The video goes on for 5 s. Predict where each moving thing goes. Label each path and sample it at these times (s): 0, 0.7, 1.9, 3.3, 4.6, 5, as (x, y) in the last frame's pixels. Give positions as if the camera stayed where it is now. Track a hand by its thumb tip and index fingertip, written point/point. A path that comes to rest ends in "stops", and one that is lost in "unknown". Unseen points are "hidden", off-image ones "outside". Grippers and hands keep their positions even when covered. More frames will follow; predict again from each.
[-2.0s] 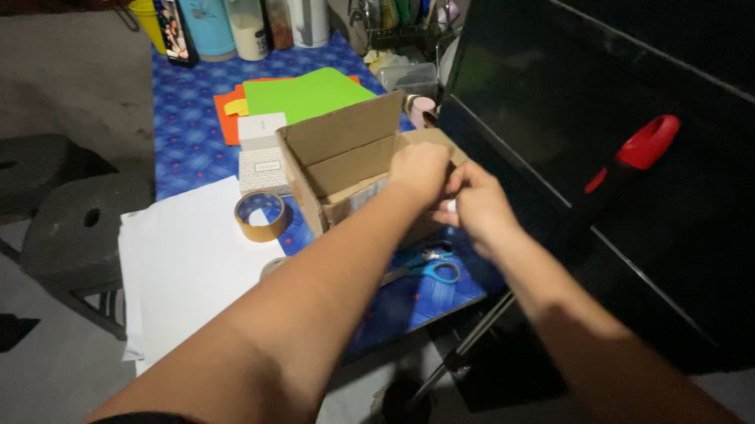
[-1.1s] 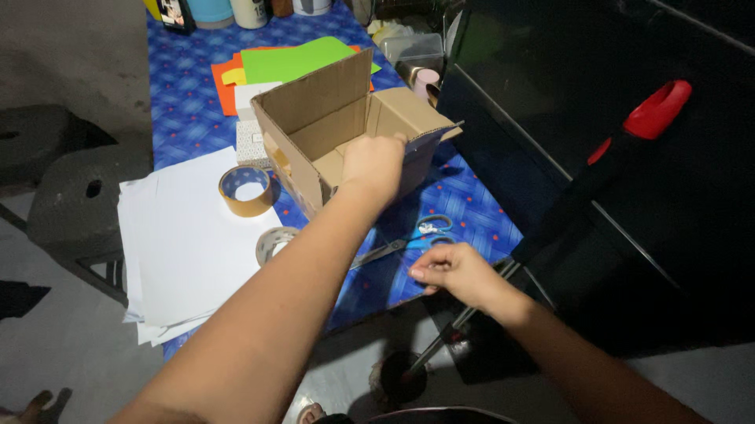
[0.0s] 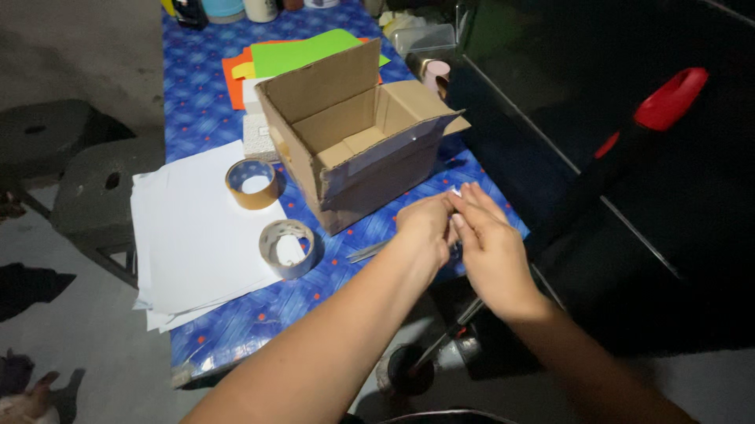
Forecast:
open cardboard box: (354, 139) (354, 139) (354, 139) (351, 120) (353, 124) (349, 127)
small crumpled white label scrap: (455, 192) hidden (437, 168) hidden (428, 200) (426, 221)
left hand: (454, 199)/(461, 195) (433, 203)/(437, 195) (330, 176)/(325, 136) (330, 148)/(341, 110) (366, 151)/(364, 112) (417, 192)/(421, 164)
right hand: (466, 213)/(459, 191) (440, 215)/(439, 200) (446, 167)/(445, 163) (436, 189)/(450, 175) (441, 191)/(439, 186) (432, 177)/(440, 168)

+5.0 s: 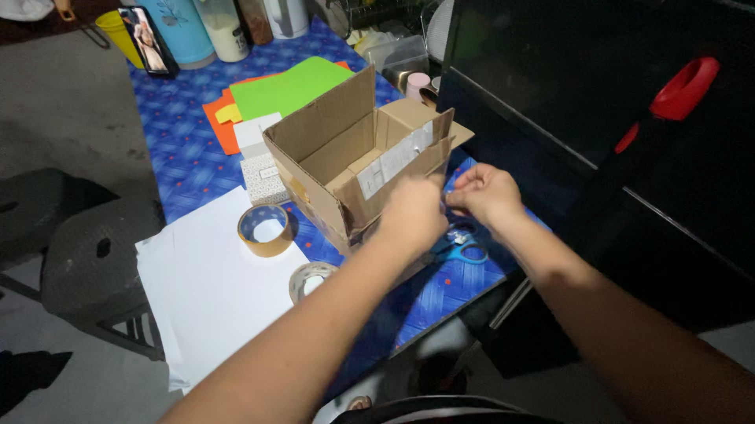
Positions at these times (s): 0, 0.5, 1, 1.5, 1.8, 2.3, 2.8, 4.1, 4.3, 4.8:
small crumpled white label scrap: (450, 242) (452, 271) stops
left hand: (439, 216)/(437, 188) (428, 228)/(430, 211) (348, 191)/(351, 188) (359, 204)/(356, 202) (365, 197)/(357, 199) (360, 203)/(357, 201) (370, 204)/(359, 200) (357, 204)/(354, 201) (355, 206)/(352, 200) (354, 201)/(350, 191)
right hand: (446, 196)/(453, 186) (453, 212)/(444, 208) (380, 199)/(374, 196) (380, 193)/(373, 195) (379, 196)/(371, 197) (385, 191)/(382, 192) (369, 198)/(360, 196) (374, 192)/(367, 192) (386, 187)/(380, 187) (384, 190)/(385, 189)

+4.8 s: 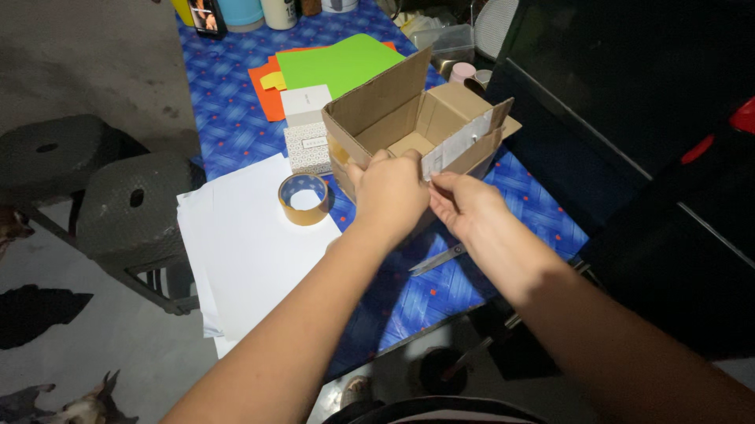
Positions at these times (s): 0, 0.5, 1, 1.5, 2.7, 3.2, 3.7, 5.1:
open cardboard box: (416, 137) (416, 134) (426, 140) (426, 140) (429, 137) (432, 138) (432, 146) (434, 151)
white label strip: (454, 146) (454, 146) (459, 152) (458, 154) (463, 140) (481, 142) (510, 144) (490, 216)
left hand: (420, 183)/(415, 173) (425, 186)/(421, 179) (418, 184)/(413, 177) (417, 188)/(411, 182) (422, 183)/(417, 178) (417, 182)/(420, 178) (413, 191)/(411, 186) (481, 198)/(487, 194)
right hand: (438, 176)/(438, 176) (433, 181)/(430, 180) (440, 183)/(438, 182) (435, 180)/(430, 175) (438, 169)/(452, 165) (497, 128)/(500, 135) (537, 133)/(515, 145) (497, 211)/(493, 196)

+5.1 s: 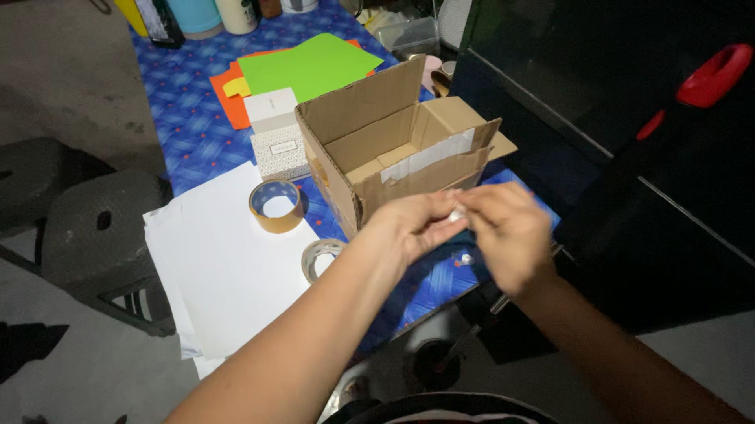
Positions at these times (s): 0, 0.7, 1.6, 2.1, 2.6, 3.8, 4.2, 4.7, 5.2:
open cardboard box: (395, 153) (395, 153) (395, 153) (397, 152) (396, 155) (431, 157) stops
white label strip: (457, 214) (471, 195) (484, 199) (489, 201) (476, 200) hidden hidden hidden hidden
strip of yellow tape: hidden hidden hidden hidden hidden (388, 157) (404, 181) (423, 168) (421, 182)
left hand: (450, 196)/(456, 191) (463, 190)/(474, 181) (476, 164)/(480, 190) (414, 169)/(414, 158) (423, 165)/(421, 159) (411, 167)/(408, 172) (415, 190)/(392, 150) (424, 168)/(397, 159) (407, 165)/(405, 170)
right hand: (462, 209)/(458, 195) (475, 199)/(473, 184) (491, 190)/(490, 192) (488, 200)/(489, 188) (488, 142)/(487, 155) (398, 152)/(397, 159) (422, 185)/(429, 181) (441, 152)/(437, 152) (442, 145)/(428, 128)

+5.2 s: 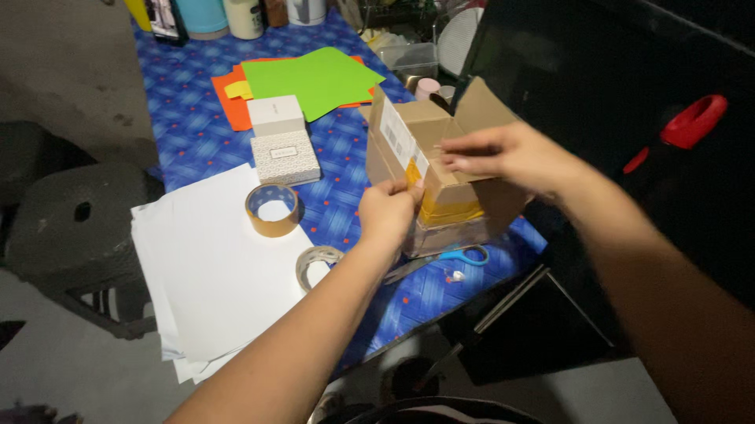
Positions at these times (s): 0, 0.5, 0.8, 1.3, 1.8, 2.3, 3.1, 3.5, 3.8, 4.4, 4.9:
open cardboard box: (446, 174) (455, 174) (446, 170) (434, 166) (429, 169) (439, 170) (452, 163) (465, 163) (467, 158) (448, 166) (457, 166)
strip of yellow tape: (432, 200) (456, 201) (426, 188) (396, 181) (378, 167) (383, 184) (401, 180) (423, 179) (424, 178) (430, 212) (443, 191)
left hand: (420, 182)/(415, 187) (437, 193)/(425, 167) (459, 219)/(436, 200) (428, 206)/(407, 195) (397, 197)/(393, 185) (359, 192)/(353, 186) (389, 181)/(402, 167) (381, 176)/(395, 170) (373, 174)/(384, 171) (453, 228)/(424, 206) (438, 216)/(443, 204)
right hand: (459, 166)/(445, 149) (474, 165)/(476, 173) (458, 159)/(464, 163) (429, 175)/(433, 164) (417, 167)/(422, 148) (461, 173)/(465, 159) (425, 170)/(443, 151) (467, 183)/(447, 163) (475, 180)/(462, 167) (460, 181)/(455, 170) (437, 230)/(458, 130)

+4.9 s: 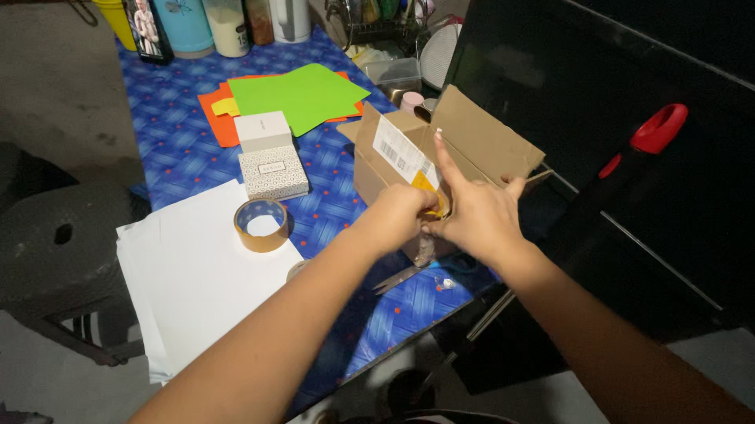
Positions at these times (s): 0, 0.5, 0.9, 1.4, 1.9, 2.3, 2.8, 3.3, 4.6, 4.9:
open cardboard box: (442, 174) (439, 176) (441, 181) (429, 162) (417, 167) stops
white label strip: hidden hidden hidden hidden (493, 222) (493, 222) (493, 222) (493, 222) (493, 222) (487, 240)
strip of yellow tape: (429, 198) (407, 183) (309, 129) (364, 213) (394, 243) (414, 270) (427, 247) (445, 250) (476, 267) hidden
left hand: (427, 222)/(431, 211) (386, 184)/(400, 166) (298, 138)/(302, 135) (349, 209)/(351, 220) (383, 242)/(388, 250) (403, 257)/(391, 264) (420, 233)/(428, 236) (443, 249)/(449, 244) (472, 250)/(471, 241) (462, 246)/(448, 233)
right hand: (426, 235)/(440, 140) (448, 225)/(437, 153) (479, 233)/(481, 206) (440, 203)/(444, 137) (451, 240)/(453, 239) (431, 264)/(432, 256) (441, 232)/(437, 225) (456, 246)/(447, 220) (480, 258)/(464, 237) (487, 245)/(482, 237)

